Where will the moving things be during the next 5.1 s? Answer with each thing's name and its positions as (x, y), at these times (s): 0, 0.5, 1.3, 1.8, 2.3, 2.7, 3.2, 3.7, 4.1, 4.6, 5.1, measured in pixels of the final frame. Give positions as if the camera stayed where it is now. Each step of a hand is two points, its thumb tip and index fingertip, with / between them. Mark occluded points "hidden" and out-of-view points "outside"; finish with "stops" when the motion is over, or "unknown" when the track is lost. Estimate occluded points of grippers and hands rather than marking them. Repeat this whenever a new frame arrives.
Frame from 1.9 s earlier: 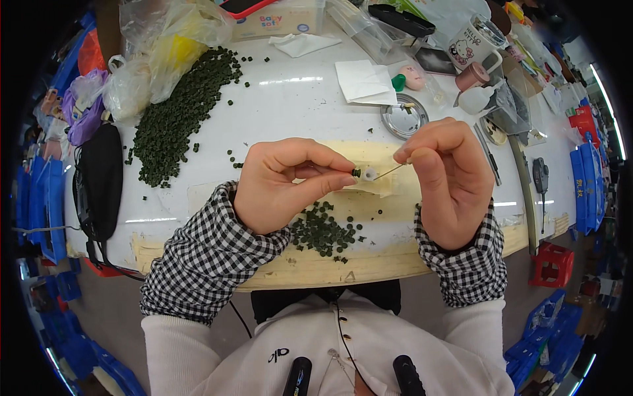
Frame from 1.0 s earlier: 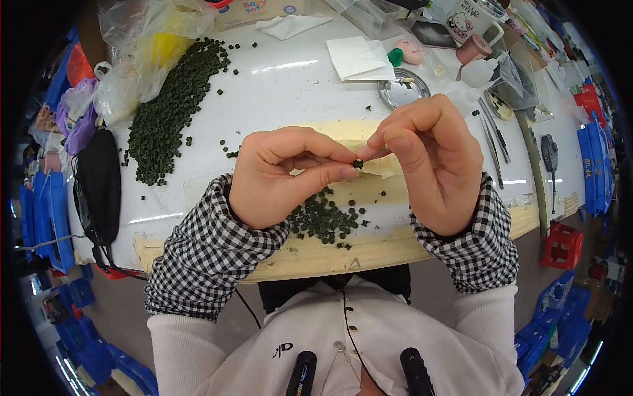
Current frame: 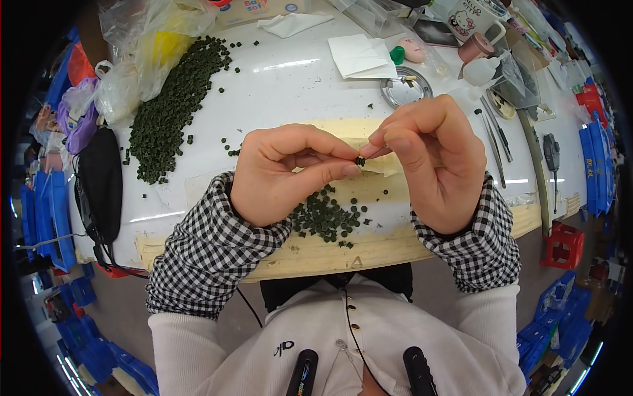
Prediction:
small dark green plastic assembly: (360, 160) (357, 155) (359, 159) (358, 158) (343, 133) (341, 131) (342, 133) (337, 131) (334, 125) (329, 130) (307, 125)
thin metal applicator needle: (376, 151) (375, 144) (377, 153) (386, 137) hidden hidden hidden hidden hidden hidden hidden
left hand: (343, 170)/(356, 155) (342, 165)/(346, 151) (342, 169)/(348, 152) (341, 167)/(348, 152) (328, 147)/(331, 131) (328, 147)/(331, 130) (327, 148)/(335, 132) (324, 145)/(329, 128) (322, 142)/(324, 124) (317, 145)/(321, 127) (288, 134)/(292, 119)
right hand: (395, 136)/(392, 132) (372, 125)/(391, 122) (389, 134)/(388, 129) (402, 119)/(403, 121) (366, 137)/(374, 128) (371, 147)/(355, 120) (362, 157)/(346, 128) (362, 155)/(347, 127) (364, 157)/(343, 122) (357, 159)/(338, 127) (339, 160)/(334, 132)

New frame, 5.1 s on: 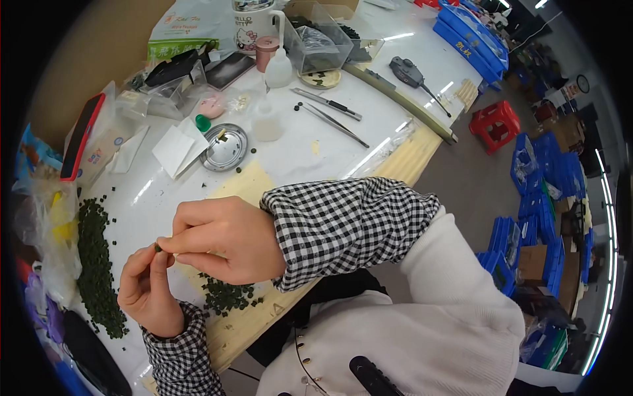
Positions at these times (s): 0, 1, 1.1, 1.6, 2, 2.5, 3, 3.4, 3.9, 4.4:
small dark green plastic assembly: (158, 247) (163, 243) (164, 244) (173, 238) (176, 241) (184, 244) (215, 271) hidden hidden hidden
left hand: (158, 256)/(153, 245) (167, 251)/(158, 243) (168, 252)/(159, 242) (172, 251)/(165, 241) (175, 254)/(168, 241) (180, 257)/(176, 246) (210, 278)/(210, 270) (146, 261)/(143, 256) (141, 272)/(138, 270) (156, 259)/(155, 250)
right hand: (188, 257)/(167, 245) (196, 255)/(161, 241) (195, 259)/(161, 243) outside outside/(362, 394) (221, 287)/(209, 259) (286, 185)/(282, 179) (291, 203)/(293, 198) (284, 195)/(282, 187) (214, 236)/(209, 227)

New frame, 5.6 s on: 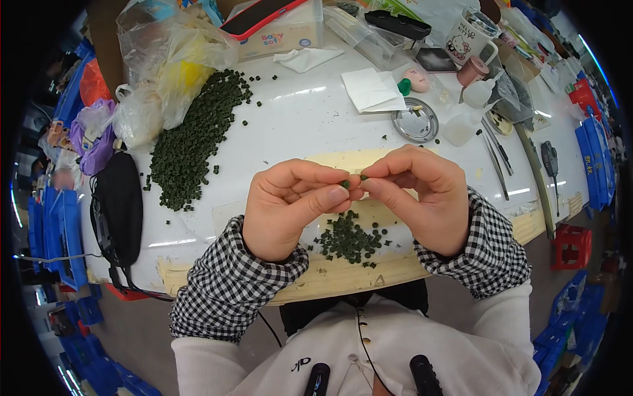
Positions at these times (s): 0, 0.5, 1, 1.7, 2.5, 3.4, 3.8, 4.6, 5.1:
small dark green plastic piece: (344, 184) (352, 190) (351, 188) (346, 178) (342, 175) (345, 175) (346, 176) (348, 177) (365, 198)
small dark green plastic cap: (364, 178) (358, 188) (356, 187) (351, 177) (345, 175) (348, 175) (349, 175) (351, 177) (367, 198)
left hand: (335, 191)/(339, 175) (339, 198)/(342, 183) (343, 202)/(343, 183) (337, 195)/(337, 173) (331, 187)/(332, 168) (334, 188)/(340, 172) (335, 189)/(341, 173) (339, 190)/(341, 177) (352, 208)/(357, 194)
right hand: (374, 188)/(368, 173) (371, 195)/(366, 183) (371, 195)/(367, 183) (370, 197)/(356, 177) (365, 198)/(348, 176) (367, 198)/(349, 177) (368, 197)/(351, 176) (394, 177)/(397, 170) (402, 174)/(397, 169)

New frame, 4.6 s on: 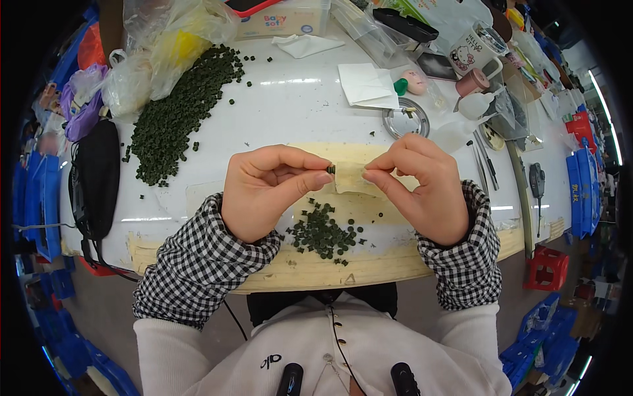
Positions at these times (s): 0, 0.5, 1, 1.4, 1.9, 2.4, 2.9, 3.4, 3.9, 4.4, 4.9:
thin metal applicator needle: hidden (366, 185) (365, 186) (378, 169) (375, 171) (372, 172) stops
small dark green plastic piece: (330, 169) (345, 193) (345, 194) (341, 188) (333, 171) (333, 175) (330, 190) hidden hidden hidden hidden
small dark green plastic cap: (333, 169) (348, 193) (348, 194) (344, 188) (336, 171) (335, 175) (333, 190) hidden hidden hidden hidden
small dark green plastic piece: hidden hidden hidden hidden hidden hidden hidden (250, 229) (253, 227) (282, 201) (331, 159)
small dark green plastic cap: hidden hidden hidden hidden hidden hidden hidden hidden (415, 217) (414, 209) (396, 194)
left hand: (319, 181)/(322, 168) (330, 201)/(337, 188) (332, 201)/(340, 185) (328, 196)/(335, 182) (322, 183)/(327, 167) (322, 186)/(328, 171) (319, 195)/(325, 183) (256, 156)/(258, 146) (247, 228)/(244, 220) (257, 218)/(253, 214) (311, 153)/(321, 146)
right hand: (377, 175)/(382, 168) (388, 172)/(383, 166) (378, 177)/(379, 171) (388, 155)/(397, 154) (372, 187)/(366, 166) (357, 200)/(338, 170) (389, 165)/(382, 130) (401, 158)/(393, 128) (459, 134)/(456, 110) (422, 208)/(422, 201) (417, 190)/(418, 178)

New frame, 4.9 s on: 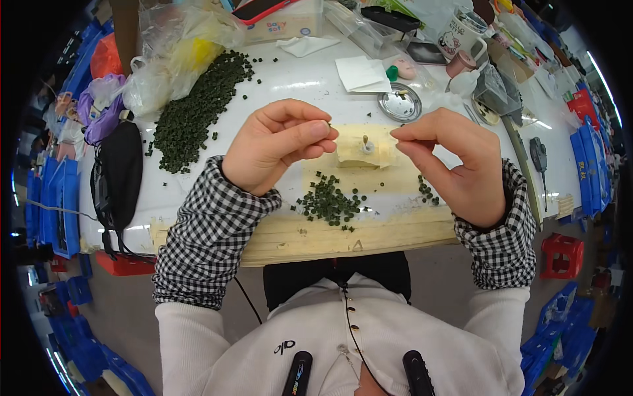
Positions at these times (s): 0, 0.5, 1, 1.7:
small dark green plastic piece: (329, 125) (329, 128) (334, 133) (340, 140)
small dark green plastic cap: (392, 158) (356, 130) (351, 133) (345, 140)
left hand: (314, 124)/(321, 119) (316, 134)/(329, 122) (326, 141)/(330, 126) (330, 152)/(332, 140)
right hand: (405, 146)/(403, 134) (363, 145)/(349, 125) (359, 147)/(349, 130) (355, 154)/(343, 132)

